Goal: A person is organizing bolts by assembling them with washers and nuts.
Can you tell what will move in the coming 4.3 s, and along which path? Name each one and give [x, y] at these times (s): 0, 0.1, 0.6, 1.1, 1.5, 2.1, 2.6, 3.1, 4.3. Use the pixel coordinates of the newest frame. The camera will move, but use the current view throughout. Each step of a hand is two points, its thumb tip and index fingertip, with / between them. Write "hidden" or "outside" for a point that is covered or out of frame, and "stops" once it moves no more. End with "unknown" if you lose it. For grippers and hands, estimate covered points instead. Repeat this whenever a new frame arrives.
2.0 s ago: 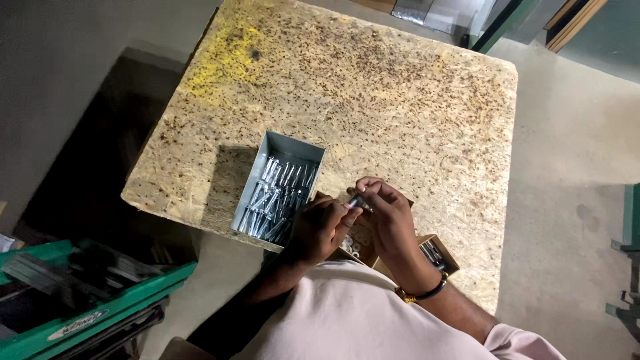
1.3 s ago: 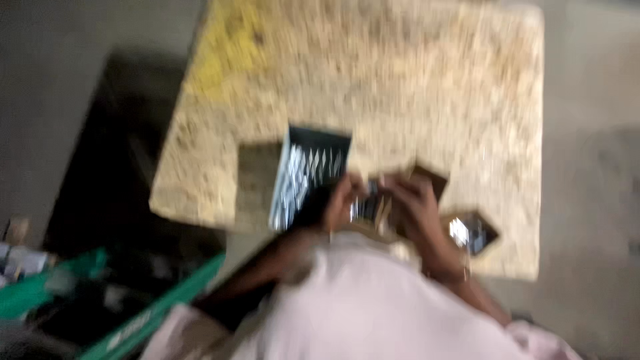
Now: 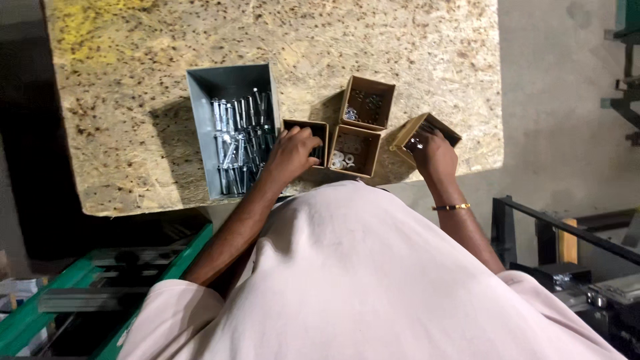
silver threaded bolt: hidden hidden hidden hidden [317, 136] [307, 153] [348, 161] [352, 166] [438, 173]
silver anchor sleeve: hidden hidden hidden hidden hidden hidden [421, 144] [392, 157] [440, 176]
left hand: [317, 163]/[318, 146] [318, 160]/[319, 146] [320, 155]/[323, 141] [317, 138]/[324, 131] [321, 144]/[323, 133] [298, 169]/[303, 161] [324, 188]/[321, 173] [327, 182]/[326, 168] [352, 158]/[350, 160]
right hand: [411, 146]/[409, 141] [413, 151]/[412, 141] [421, 141]/[420, 135] [413, 147]/[411, 143] [414, 145]/[410, 135] [440, 145]/[433, 137] [421, 152]/[417, 127] [402, 162]/[394, 144] [430, 164]/[436, 171]

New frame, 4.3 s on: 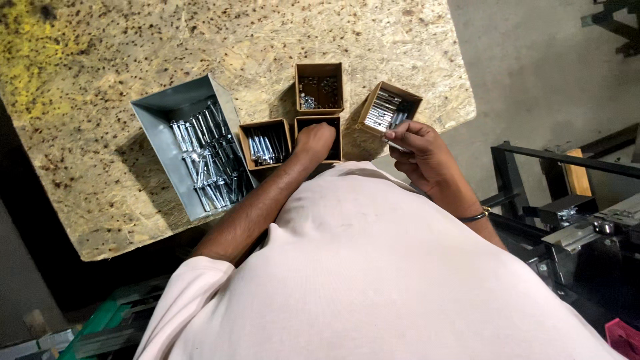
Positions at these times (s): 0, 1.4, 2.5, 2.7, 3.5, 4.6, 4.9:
silver threaded bolt: [396, 141] [393, 136] [382, 114] [385, 118] [412, 117] [429, 120] [427, 121]
silver anchor sleeve: [398, 143] [394, 137] [386, 117] [388, 121] [414, 119] [430, 122] [429, 123]
flat metal washer: hidden hidden [369, 104] [372, 108] [405, 106] [422, 111] [420, 111]
left hand: [325, 144]/[324, 146] [324, 150]/[323, 153] [362, 115]/[365, 118] [356, 121]/[360, 123] [336, 80]/[334, 63] [318, 101]/[324, 101] [322, 97]/[325, 101]
right hand: [386, 133]/[394, 139] [386, 125]/[387, 125] [379, 101]/[372, 82] [382, 104]/[376, 81] [411, 96]/[400, 101] [424, 106]/[419, 108] [424, 105]/[418, 109]

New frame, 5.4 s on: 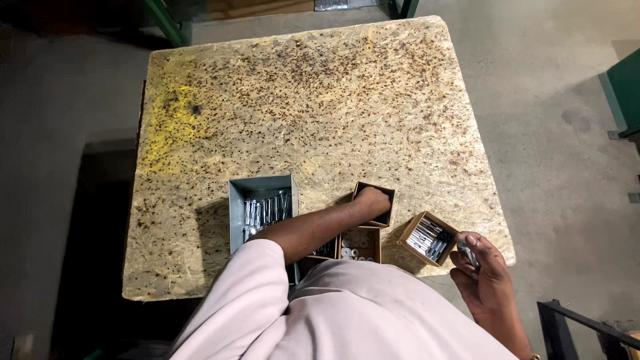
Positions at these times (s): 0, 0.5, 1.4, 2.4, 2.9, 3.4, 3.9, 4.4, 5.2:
silver threaded bolt: [468, 254] [420, 242] [378, 258] [376, 255] [394, 244] [340, 255] [311, 244] [343, 250] [342, 236]
silver anchor sleeve: [470, 256] [424, 245] hidden hidden [399, 244] [355, 244] [313, 245] [345, 251] [344, 237]
flat metal washer: [462, 244] [415, 237] hidden hidden [389, 242] hidden hidden hidden [332, 233]
small hex nut: hidden [410, 232] [371, 259] [382, 249] [386, 245] hidden hidden hidden [329, 232]
left hand: [377, 206]/[376, 211] [408, 238]/[404, 223] [376, 274]/[365, 243] [361, 266]/[360, 260] [384, 262]/[383, 258] [330, 236]/[329, 257] [294, 225]/[294, 248] [336, 252]/[326, 250] [335, 237]/[330, 235]
right hand: [467, 240]/[461, 242] [426, 234]/[418, 232] [384, 253]/[386, 253] [384, 264]/[380, 251] [399, 239]/[406, 248] [338, 263]/[342, 264] [310, 256]/[307, 246] [345, 231]/[338, 241] [344, 243]/[339, 235]

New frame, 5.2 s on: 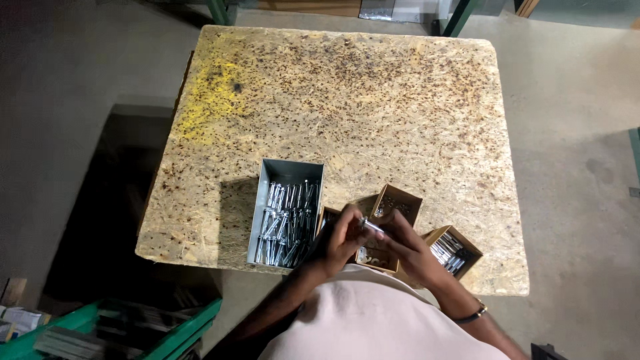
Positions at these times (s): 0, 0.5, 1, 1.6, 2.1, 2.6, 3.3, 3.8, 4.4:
silver threaded bolt: [372, 228] [313, 200] [301, 188] hidden hidden hidden hidden hidden hidden
silver anchor sleeve: [374, 229] [313, 202] hidden hidden hidden hidden hidden hidden hidden
left hand: [366, 227]/[359, 225] [313, 190]/[313, 184] [299, 193]/[299, 183] [342, 246]/[346, 235] [347, 238]/[348, 236] [350, 223]/[352, 221] [355, 219]/[359, 218] [358, 222]/[362, 220] [360, 220]/[365, 218]
right hand: [373, 235]/[369, 226] [402, 228]/[398, 217] [438, 231]/[437, 228] [436, 255]/[441, 249] [446, 255]/[442, 245] [446, 252]/[441, 243] [445, 248]/[446, 240] [443, 256]/[443, 244] [445, 253]/[442, 247]

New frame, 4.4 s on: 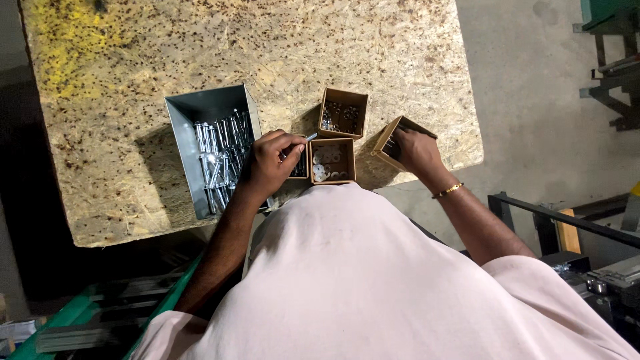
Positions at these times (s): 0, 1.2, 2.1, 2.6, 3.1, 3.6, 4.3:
silver threaded bolt: [303, 141] [304, 145] [304, 141] [374, 163] [368, 178] [379, 177] [381, 162]
silver anchor sleeve: hidden hidden hidden [401, 126] [411, 117] [403, 119] [412, 118]
left hand: [301, 144]/[307, 141] [302, 148]/[308, 145] [303, 146]/[308, 142] [357, 196]/[364, 192] [355, 204]/[360, 200] [362, 211]/[364, 207] [363, 199]/[365, 187]
right hand: [402, 148]/[399, 143] [403, 160]/[396, 151] [393, 145]/[395, 145] [413, 108]/[402, 102] [420, 104]/[410, 98] [418, 112]/[407, 98] [426, 110]/[419, 104]

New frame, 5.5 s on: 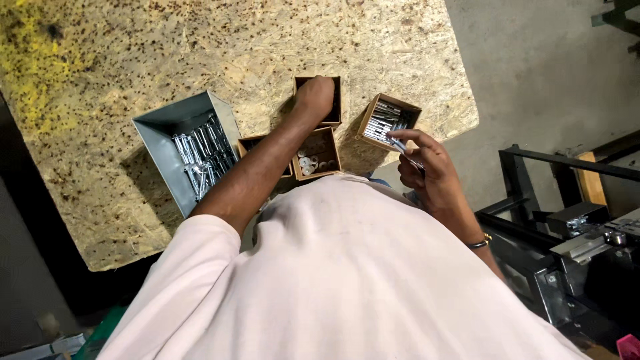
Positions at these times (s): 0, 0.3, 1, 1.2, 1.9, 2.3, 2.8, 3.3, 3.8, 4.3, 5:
silver threaded bolt: [403, 151] [398, 152] [378, 148] [372, 148] [371, 145] [344, 141] [351, 146] [334, 182] [279, 251] [244, 296] hidden
silver anchor sleeve: [406, 154] hidden hidden hidden [376, 147] [370, 148] [360, 150] hidden hidden hidden hidden
flat metal washer: hidden hidden hidden hidden hidden [338, 143] [346, 145] [333, 182] [277, 251] [242, 296] hidden
left hand: [326, 98]/[325, 102] [326, 103]/[325, 107] [316, 138]/[311, 144] [322, 157]/[320, 160] [324, 151]/[322, 157] [333, 162]/[333, 159] [342, 177]/[339, 175] [268, 225]/[282, 217] outside/[188, 359] outside [234, 343]/[229, 338]
right hand: [407, 152]/[395, 138] [403, 153]/[395, 147] [377, 147]/[375, 147] [372, 147]/[370, 148] [370, 141]/[364, 141] [354, 141]/[331, 120] [357, 139]/[333, 140] [339, 186]/[322, 175] [283, 256]/[272, 246] [236, 303]/[240, 292] [256, 274]/[261, 273]

